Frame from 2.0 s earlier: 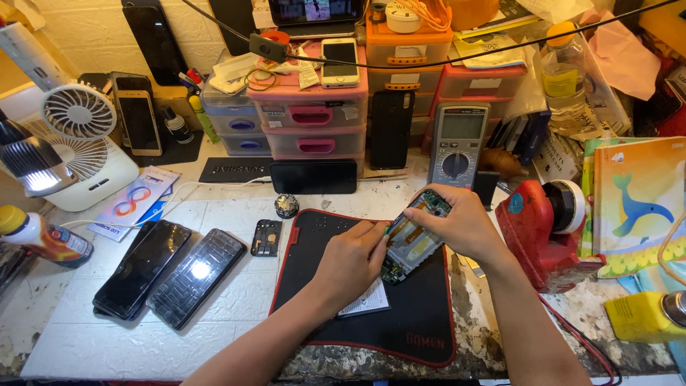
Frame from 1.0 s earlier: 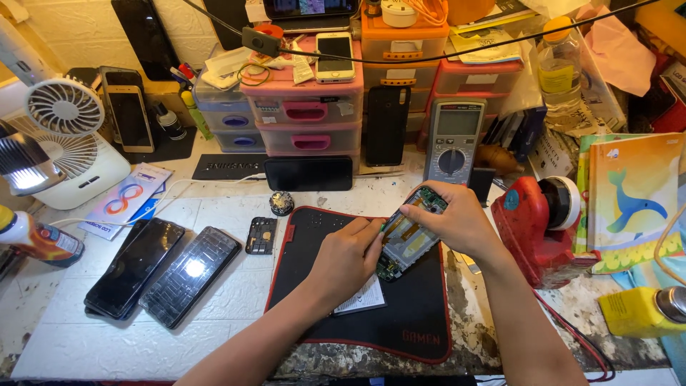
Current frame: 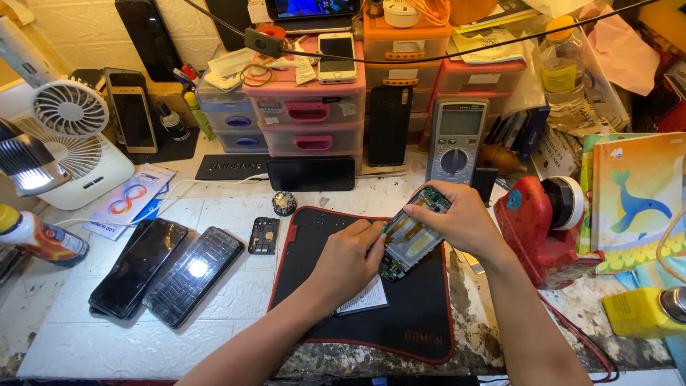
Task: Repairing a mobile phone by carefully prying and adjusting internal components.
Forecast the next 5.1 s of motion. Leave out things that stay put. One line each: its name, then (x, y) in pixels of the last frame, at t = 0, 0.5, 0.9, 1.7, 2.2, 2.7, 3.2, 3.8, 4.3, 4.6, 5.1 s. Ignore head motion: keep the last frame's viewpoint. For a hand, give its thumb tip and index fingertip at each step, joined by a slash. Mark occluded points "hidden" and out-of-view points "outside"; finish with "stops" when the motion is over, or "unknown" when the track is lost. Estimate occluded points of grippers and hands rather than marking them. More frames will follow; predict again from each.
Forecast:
opened phone with exposed circuit board: (413, 235) (412, 235) (413, 235) (414, 235) (413, 234) (415, 233) (414, 233) (414, 233) (414, 230) (411, 231) (404, 212)
green pry tool: (383, 229) (382, 230) (383, 229) (384, 229) (384, 228) (384, 231) (384, 233) (385, 233) (385, 229) (381, 225) (351, 219)
left hand: (384, 237)/(384, 226) (382, 237)/(383, 226) (381, 238)/(384, 227) (382, 238)/(384, 226) (383, 236)/(386, 224) (384, 236)/(387, 220) (385, 237)/(389, 219) (387, 239)/(388, 219) (386, 236)/(387, 217) (382, 231)/(384, 214) (369, 216)/(369, 199)
right hand: (406, 208)/(409, 203) (407, 207)/(409, 203) (407, 207)/(409, 203) (407, 208)/(411, 203) (407, 208)/(409, 202) (407, 207)/(410, 202) (410, 208)/(412, 201) (409, 206)/(411, 200) (411, 205)/(410, 198) (410, 207)/(409, 200) (411, 193)/(418, 186)

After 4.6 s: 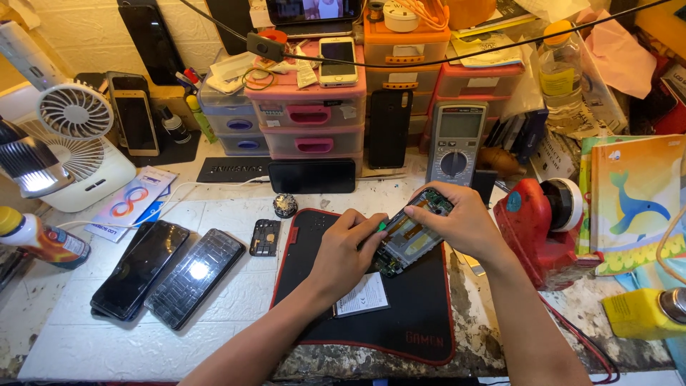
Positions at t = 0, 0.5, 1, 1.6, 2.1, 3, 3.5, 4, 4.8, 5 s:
opened phone with exposed circuit board: (411, 233) (404, 214) (394, 193) (360, 188) (362, 203) (358, 208) stops
green pry tool: (381, 227) (351, 221) (328, 224) (325, 213) (321, 210) (320, 209) stops
left hand: (382, 233)/(383, 216) (369, 218)/(369, 201) (354, 203)/(353, 208) (353, 194)/(353, 192) (337, 192)/(348, 194) (337, 190)/(347, 199) (336, 188)/(344, 202) stops
right hand: (409, 209)/(409, 202) (411, 195)/(417, 188) (431, 179)/(429, 181) (387, 208)/(390, 200) (390, 206)/(371, 214) (374, 221)/(360, 215) (376, 219)/(360, 211) (371, 221)/(355, 211) (369, 227)/(355, 208) (366, 229)/(354, 207)

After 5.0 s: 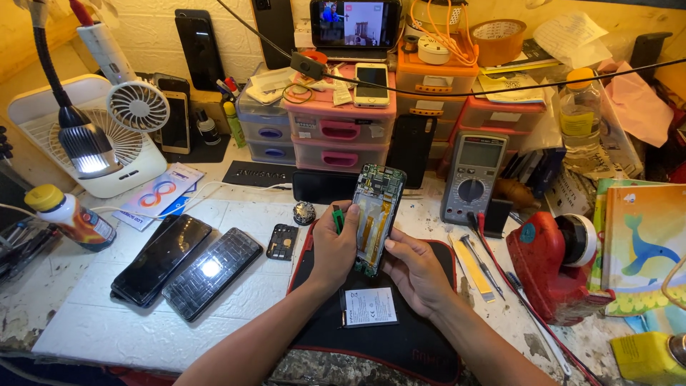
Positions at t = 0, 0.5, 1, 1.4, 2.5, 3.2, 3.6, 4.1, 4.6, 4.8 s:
opened phone with exposed circuit board: (375, 220) (375, 219) (372, 217) (372, 218) (357, 205) stops
green pry tool: (338, 220) (338, 220) (336, 218) (337, 219) (322, 207) stops
left hand: (355, 203)/(363, 211) (354, 202)/(363, 218) (351, 207)/(358, 214) (350, 209)/(358, 214) (335, 197)/(342, 204) (334, 194)/(340, 200) (335, 196)/(342, 199) (333, 195)/(339, 204) (334, 196)/(341, 202) (336, 196)/(342, 198)
right hand: (386, 243)/(374, 221) (394, 243)/(393, 214) (393, 244)/(393, 231) (394, 240)/(394, 238) (377, 252)/(386, 247) outside/(290, 383) outside outside/(285, 379) outside/(279, 358) (297, 383)/(283, 356)

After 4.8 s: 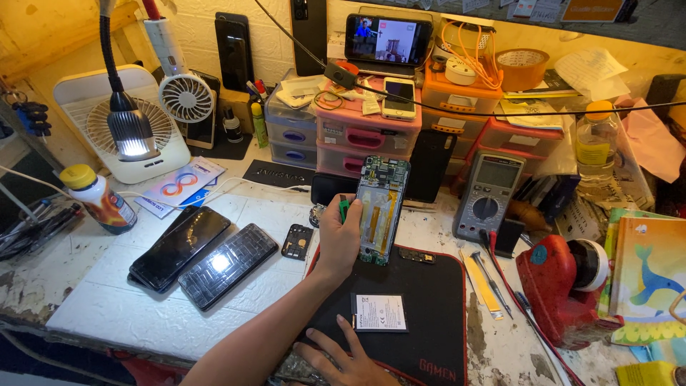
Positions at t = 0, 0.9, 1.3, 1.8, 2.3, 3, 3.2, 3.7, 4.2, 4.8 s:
opened phone with exposed circuit board: (381, 210) (374, 208) (375, 209) (375, 207) (394, 228) (401, 230) stops
green pry tool: (344, 209) (339, 208) (340, 209) (339, 208) (358, 218) (362, 225) (363, 226) (363, 226) (363, 228) (369, 234)
left hand: (359, 200)/(364, 204) (353, 198)/(359, 205) (354, 199)/(361, 206) (352, 197)/(358, 204) (374, 211)/(378, 222) (381, 216)/(384, 223) (382, 217)/(384, 221) (380, 217)/(383, 221) (377, 212)/(384, 219) (381, 220)/(385, 224)
right hand: (306, 381)/(294, 353) (321, 385)/(294, 368) (392, 275)/(383, 276) (405, 244)/(399, 228) (404, 252)/(394, 245) (419, 246)/(405, 260) (419, 245)/(400, 258) (406, 254)/(393, 261) (413, 244)/(403, 264) (410, 246)/(406, 262)

